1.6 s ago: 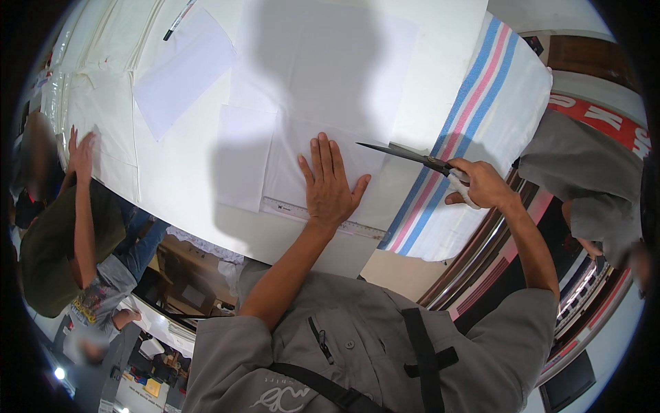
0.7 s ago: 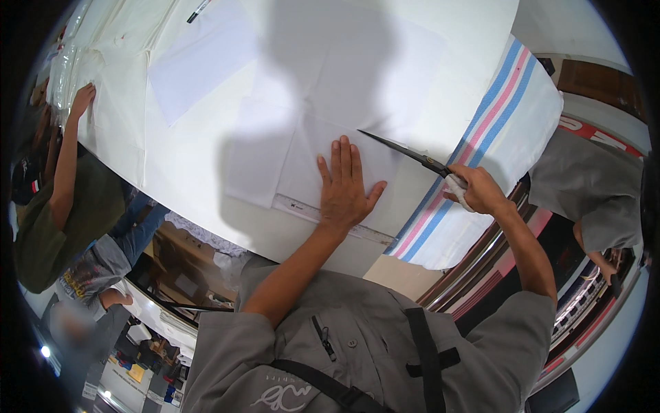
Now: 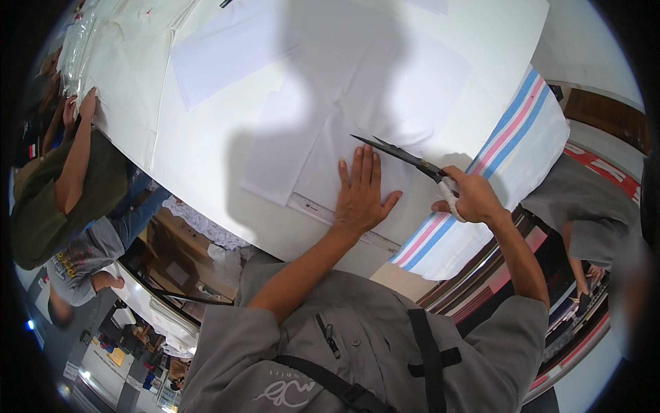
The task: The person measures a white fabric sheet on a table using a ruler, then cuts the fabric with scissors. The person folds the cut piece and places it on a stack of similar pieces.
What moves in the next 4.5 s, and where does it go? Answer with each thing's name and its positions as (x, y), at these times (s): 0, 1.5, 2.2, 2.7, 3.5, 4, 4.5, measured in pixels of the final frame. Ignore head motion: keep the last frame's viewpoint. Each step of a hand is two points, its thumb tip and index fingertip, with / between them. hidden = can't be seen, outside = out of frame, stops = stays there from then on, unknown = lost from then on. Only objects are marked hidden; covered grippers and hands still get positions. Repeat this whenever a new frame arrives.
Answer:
large black-bladed scissors with white handles: (423, 166) (391, 136) (247, 283) (416, 205) (378, 229) (389, 261) (448, 161)
clear ruler: (340, 222) (340, 222) (340, 222) (340, 222) (363, 214) (384, 230) (416, 132)
white square fabric piece: (353, 180) (353, 180) (353, 180) (353, 180) (350, 172) (354, 174) (288, 135)
large white fabric sheet: (351, 83) (351, 83) (191, 219) hidden hidden hidden hidden
right hand: (439, 195)/(446, 179) (402, 173)/(414, 152) (319, 285)/(312, 260) (395, 247)/(419, 229) (363, 255)/(381, 247) (356, 260)/(371, 265) (415, 175)/(430, 177)

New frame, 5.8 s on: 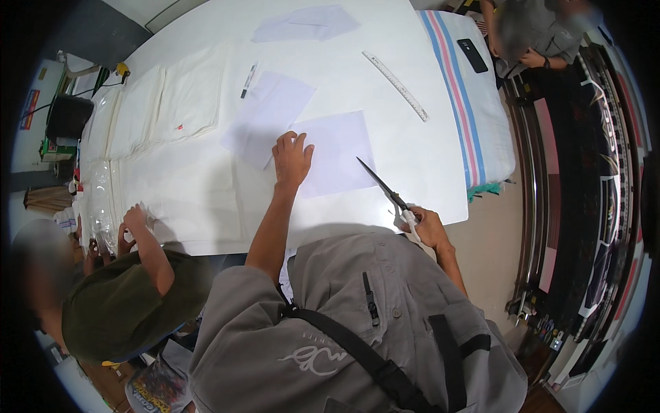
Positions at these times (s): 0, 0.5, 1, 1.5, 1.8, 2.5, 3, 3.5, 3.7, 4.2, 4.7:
large black-bladed scissors with white handles: (397, 199) (412, 233) (389, 242) (385, 243) (385, 240) (386, 232) (388, 227) (389, 215) (385, 208) (383, 188) (385, 167)
left hand: (309, 147)/(304, 136) (359, 187)/(358, 182) (358, 182)/(355, 179) (358, 182)/(355, 178) (357, 182)/(355, 179) (364, 180)/(372, 190) (368, 176)/(366, 183) (367, 178)/(362, 186) (365, 177)/(361, 186) (365, 181)/(370, 187) (367, 185)/(367, 195)
right hand: (400, 221)/(407, 209) (414, 261)/(409, 257) (403, 260)/(382, 265) (399, 261)/(378, 265) (399, 256)/(377, 261) (400, 244)/(374, 249) (399, 237)/(374, 245) (394, 224)/(374, 232) (391, 217)/(371, 229) (391, 196)/(375, 210) (393, 175)/(379, 192)

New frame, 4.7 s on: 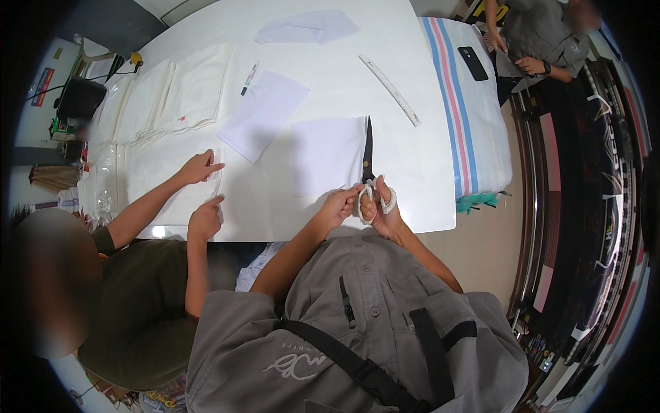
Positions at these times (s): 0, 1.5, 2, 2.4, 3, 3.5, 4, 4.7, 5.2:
large black-bladed scissors with white handles: (367, 165) (415, 91) (407, 68) stops
white square fabric piece: (328, 156) (338, 156) (338, 156) (338, 156) (338, 156) (340, 164) (356, 174) (316, 166) (284, 145)
white rectangular fabric piece: (264, 115) (264, 115) (264, 115) (264, 115) (264, 115) (261, 116) (270, 155) (253, 161) (253, 161)
left hand: (357, 186)/(356, 195) (360, 188)/(354, 201) (310, 178)/(293, 177) (309, 172)/(302, 175) (315, 170)/(312, 167) (280, 158)/(273, 150) (321, 193)/(303, 184) (299, 171)/(321, 163) (270, 156)/(287, 145)
right hand: (380, 177)/(366, 193) (416, 110)/(424, 107) (412, 83)/(413, 75) (407, 103)/(411, 98) (371, 169)/(382, 165) (377, 179)/(387, 167) (391, 180)/(393, 163) (328, 154)/(324, 145) (291, 119)/(289, 110)

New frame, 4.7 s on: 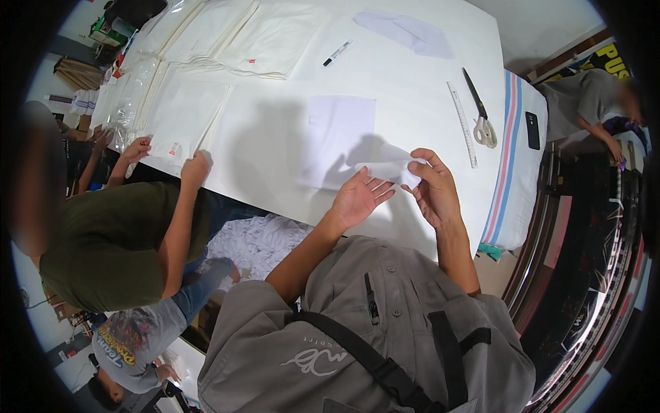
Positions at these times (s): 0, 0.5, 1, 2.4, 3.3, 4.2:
white square fabric piece: (392, 170) (370, 137) (351, 95) (341, 141) (335, 143) (372, 187)
white rectangular fabric piece: (337, 140) (337, 140) (337, 140) (337, 146) (336, 138) (385, 193)
left hand: (363, 165)/(384, 166) (344, 139)/(360, 134) (324, 92)/(323, 80) (313, 185)/(315, 179) (315, 145)/(317, 141) (383, 194)/(376, 197)
right hand: (414, 166)/(411, 155) (397, 118)/(395, 107) (393, 95)/(393, 88) (360, 190)/(362, 179) (352, 152)/(352, 146) (378, 201)/(382, 200)

